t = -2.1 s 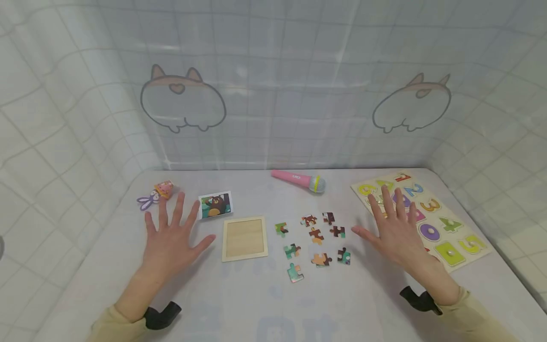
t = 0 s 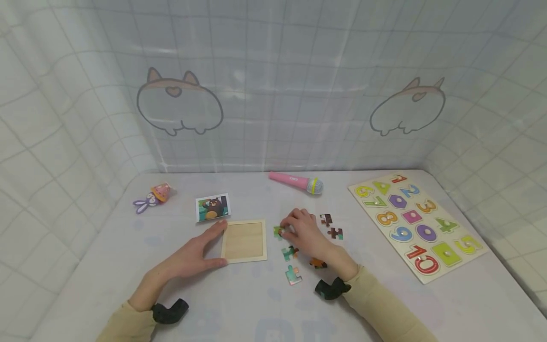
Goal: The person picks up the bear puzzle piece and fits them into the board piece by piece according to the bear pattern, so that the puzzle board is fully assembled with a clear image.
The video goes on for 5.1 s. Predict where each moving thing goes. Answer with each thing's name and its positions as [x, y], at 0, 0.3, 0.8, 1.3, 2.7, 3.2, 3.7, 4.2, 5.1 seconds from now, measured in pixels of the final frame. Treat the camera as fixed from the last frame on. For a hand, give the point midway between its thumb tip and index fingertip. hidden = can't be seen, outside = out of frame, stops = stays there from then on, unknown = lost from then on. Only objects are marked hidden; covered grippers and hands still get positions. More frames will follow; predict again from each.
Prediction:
green jigsaw piece: [279, 231] [278, 231] [277, 231] [271, 230] [232, 232] stops
right hand: [274, 234] [274, 233] [272, 231] [265, 233] [225, 234] [225, 233] [226, 231] stops

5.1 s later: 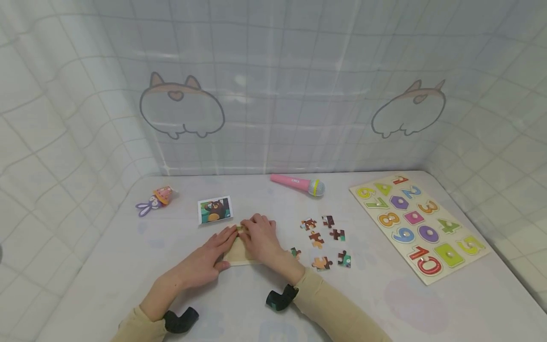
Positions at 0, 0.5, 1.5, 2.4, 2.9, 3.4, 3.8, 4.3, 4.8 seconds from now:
right hand: [232, 231] [231, 231] [237, 238] [288, 215] [294, 213] [303, 214] [303, 221] stops

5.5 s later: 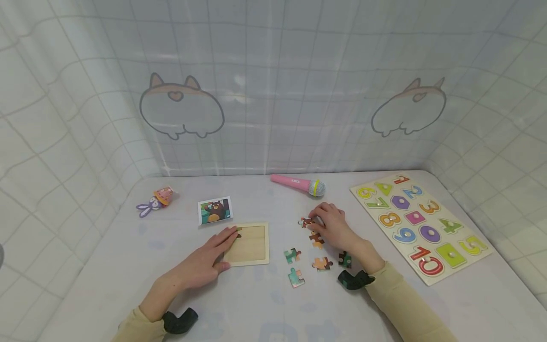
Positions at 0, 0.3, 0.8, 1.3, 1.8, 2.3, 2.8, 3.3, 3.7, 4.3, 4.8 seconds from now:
bear face jigsaw piece: [306, 222] [305, 222] [306, 222] [305, 221] [304, 219] [300, 219] [296, 220] [284, 224] [265, 224] [241, 228] [243, 231]
right hand: [302, 224] [302, 224] [302, 224] [302, 223] [300, 222] [296, 223] [291, 224] [277, 229] [258, 229] [234, 230] [237, 235]

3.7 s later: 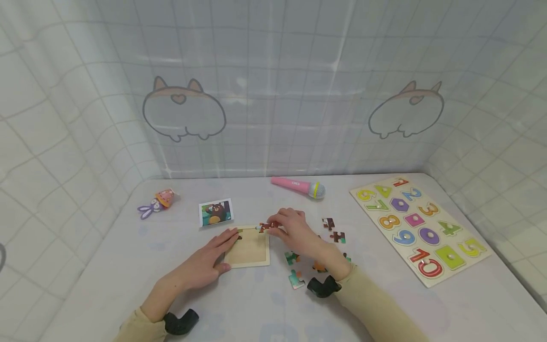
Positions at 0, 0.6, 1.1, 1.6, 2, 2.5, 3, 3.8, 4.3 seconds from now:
bear face jigsaw piece: [266, 226] [242, 230] [244, 232] stops
right hand: [259, 230] [235, 232] [238, 236] stops

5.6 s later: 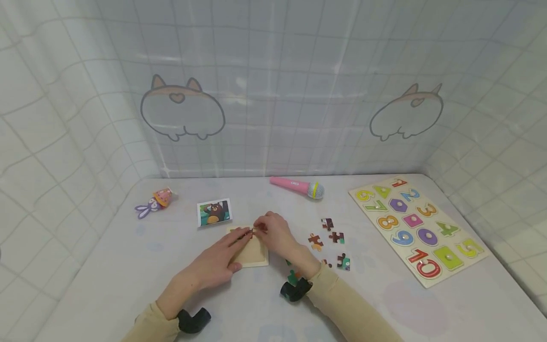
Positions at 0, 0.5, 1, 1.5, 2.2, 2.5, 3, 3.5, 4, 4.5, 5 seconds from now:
right hand: [246, 231] [248, 230] [256, 222] [280, 219] [318, 214] [324, 215] [324, 221] stops

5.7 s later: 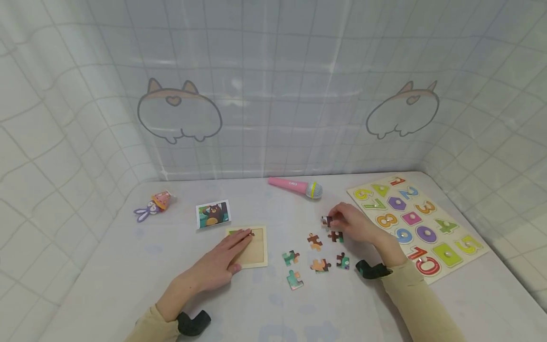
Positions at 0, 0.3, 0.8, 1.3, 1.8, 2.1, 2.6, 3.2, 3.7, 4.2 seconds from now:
dark brown and white jigsaw piece: [327, 221] [326, 220] [319, 219] [306, 223] [297, 229] [291, 231] [262, 223] [254, 226] [258, 228] [258, 234]
right hand: [324, 221] [322, 221] [315, 221] [303, 226] [294, 233] [287, 235] [259, 227] [249, 227] [253, 228] [253, 236]

